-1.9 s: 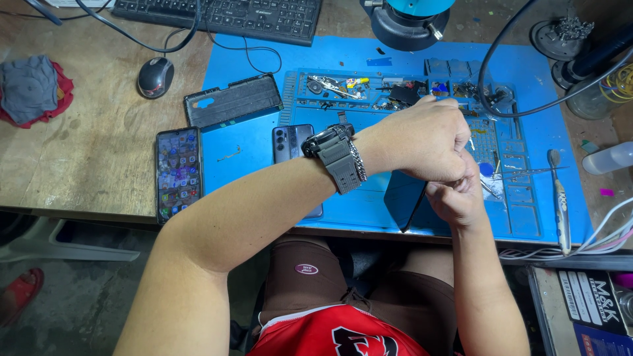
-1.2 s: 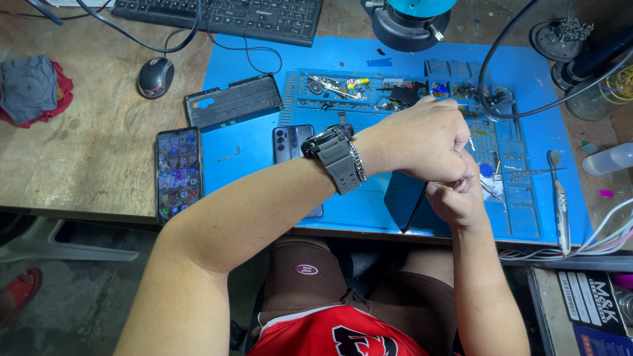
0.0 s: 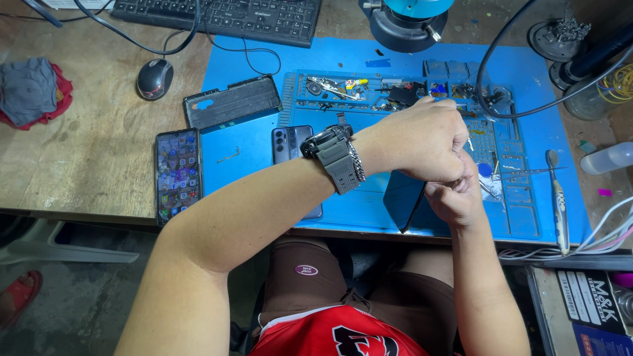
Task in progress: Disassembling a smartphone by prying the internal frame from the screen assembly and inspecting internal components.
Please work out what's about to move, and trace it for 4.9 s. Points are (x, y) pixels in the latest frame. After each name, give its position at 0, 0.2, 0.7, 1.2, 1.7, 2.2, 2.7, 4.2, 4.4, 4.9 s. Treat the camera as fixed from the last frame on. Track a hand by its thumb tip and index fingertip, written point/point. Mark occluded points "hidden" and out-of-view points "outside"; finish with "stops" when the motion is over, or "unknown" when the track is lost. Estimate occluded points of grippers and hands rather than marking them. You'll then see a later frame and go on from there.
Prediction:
black smartphone without back cover: (415, 195) (415, 195) (413, 192) (411, 184) (411, 176) (413, 175) (411, 176) (376, 159) (373, 156) (370, 157)
left hand: (453, 164)/(437, 169) (455, 165)/(437, 170) (426, 164)/(419, 166) (405, 161)/(415, 168) (422, 148)/(425, 148) (433, 146)/(428, 142) (430, 147)/(426, 143) (368, 148)/(368, 131) (361, 145)/(358, 130) (357, 145)/(355, 133)
right hand: (428, 187)/(437, 156) (428, 187)/(437, 156) (417, 187)/(428, 159) (410, 185)/(421, 160) (427, 173)/(420, 148) (430, 170)/(419, 145) (428, 170)/(417, 144) (524, 244)/(520, 238) (574, 250)/(582, 239) (574, 241)/(591, 231)

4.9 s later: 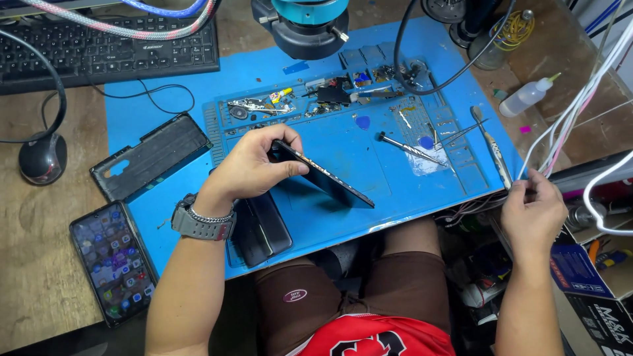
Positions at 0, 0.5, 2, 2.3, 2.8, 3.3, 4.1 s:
black smartphone without back cover: (324, 176) (321, 177) (324, 176) (340, 182) (334, 179) (331, 180) (336, 184)
white charging cable: (526, 166) (531, 187) (526, 226) (462, 218) (450, 213) (450, 216) (449, 224)
left hand: (307, 167)/(301, 157) (306, 170)/(300, 159) (310, 169)/(301, 157) (322, 173)/(312, 160) (318, 172)/(308, 159) (317, 174)/(305, 160) (321, 177)/(310, 163)
right hand: (520, 184)/(531, 170) (522, 194)/(525, 196) (493, 244)/(497, 233) (406, 226)/(414, 219) (389, 221)/(396, 214) (388, 222)/(395, 217) (386, 227)/(393, 222)

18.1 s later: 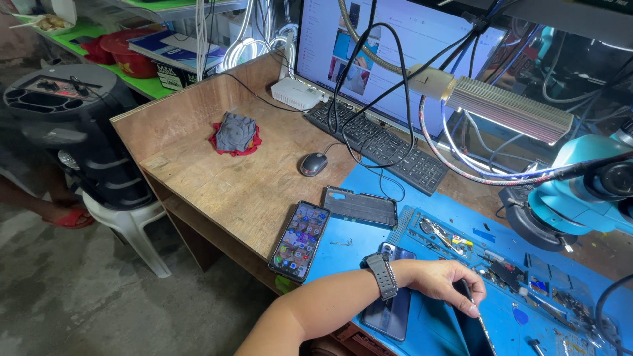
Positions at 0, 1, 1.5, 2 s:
black smartphone without back cover: (475, 327) (477, 329) (477, 320) outside
left hand: (474, 312)/(472, 306) (476, 311)/(474, 305) (476, 307)/(477, 302) (484, 334)/(486, 327)

